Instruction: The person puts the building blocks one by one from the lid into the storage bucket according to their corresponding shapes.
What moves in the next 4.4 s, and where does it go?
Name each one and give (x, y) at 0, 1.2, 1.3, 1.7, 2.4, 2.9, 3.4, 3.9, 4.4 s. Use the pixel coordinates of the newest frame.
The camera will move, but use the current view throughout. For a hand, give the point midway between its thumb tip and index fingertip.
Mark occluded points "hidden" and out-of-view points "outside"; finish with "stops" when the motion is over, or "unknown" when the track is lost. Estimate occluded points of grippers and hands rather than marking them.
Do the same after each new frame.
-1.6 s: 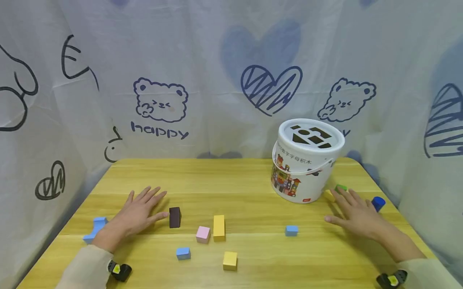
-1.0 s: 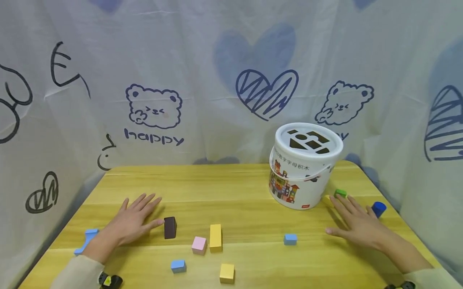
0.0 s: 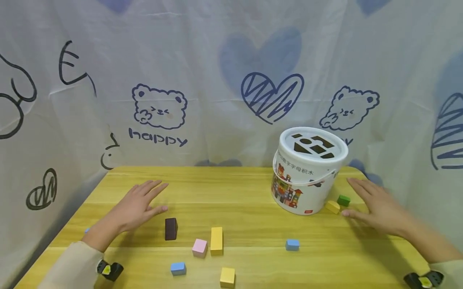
white shape-sorter bucket: (307, 170) (307, 170) (307, 170) (307, 170) (302, 171) (292, 173) (284, 173) (271, 174) (255, 175)
left hand: (170, 192) (228, 164) (232, 163) (248, 158) (263, 151) (273, 145) (264, 143) (248, 143) unknown
right hand: (337, 192) (335, 156) (333, 156) (329, 157) (324, 158) (318, 161) (309, 165) (290, 167) (274, 167)

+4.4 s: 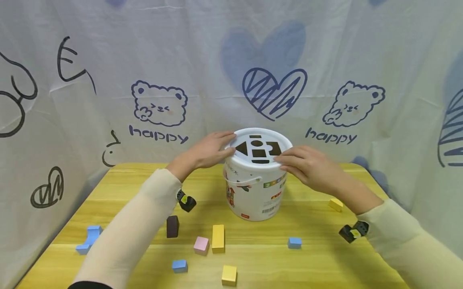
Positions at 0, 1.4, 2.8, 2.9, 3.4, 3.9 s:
small light blue rectangular block: (294, 243) (294, 243) (294, 243) (294, 243) (294, 237) (294, 210)
right hand: (276, 165) (284, 180) (285, 235) (285, 236) (285, 229) (286, 205)

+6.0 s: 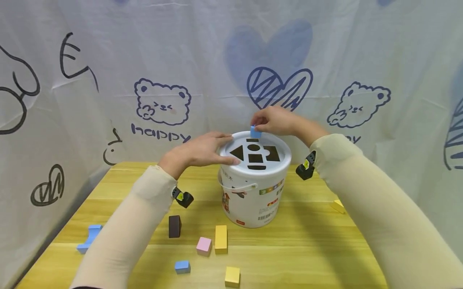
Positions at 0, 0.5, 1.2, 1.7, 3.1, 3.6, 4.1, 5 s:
right hand: (250, 130) (247, 135) (260, 134) (283, 139) (320, 186) (323, 198) (328, 204) (322, 204)

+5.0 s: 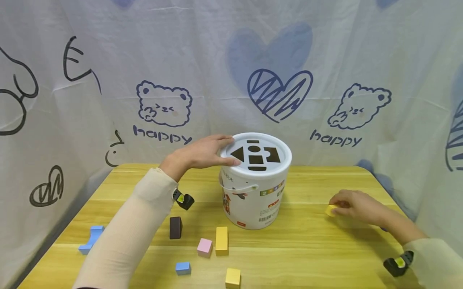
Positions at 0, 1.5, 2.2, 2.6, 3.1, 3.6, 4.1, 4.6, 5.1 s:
yellow semicircle block: (332, 210) (300, 166) (268, 159) (259, 163) hidden hidden hidden hidden hidden
right hand: (323, 205) (291, 168) (259, 160) (251, 163) (251, 166) (265, 162) (291, 164) (317, 171) (345, 183)

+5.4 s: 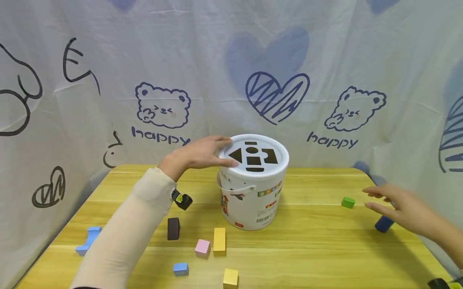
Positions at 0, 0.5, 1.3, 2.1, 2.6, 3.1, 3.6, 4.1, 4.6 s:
dark blue cylinder block: (385, 222) (385, 222) (387, 222) (374, 216) (357, 195) (331, 171) (306, 150) (282, 138) (259, 137)
right hand: (355, 195) (371, 206) (374, 213) (359, 206) (343, 186) (320, 165) (297, 145) (273, 132) (254, 132)

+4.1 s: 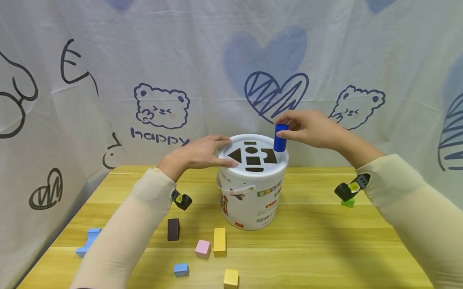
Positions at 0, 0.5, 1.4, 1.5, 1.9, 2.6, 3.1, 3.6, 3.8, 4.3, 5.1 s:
dark blue cylinder block: (281, 138) (258, 137) (252, 148) (252, 150) hidden hidden hidden hidden hidden hidden hidden
right hand: (272, 132) (253, 132) (245, 147) (245, 148) (254, 144) (290, 148) (313, 158) (327, 175) (329, 180) (335, 191) (335, 197)

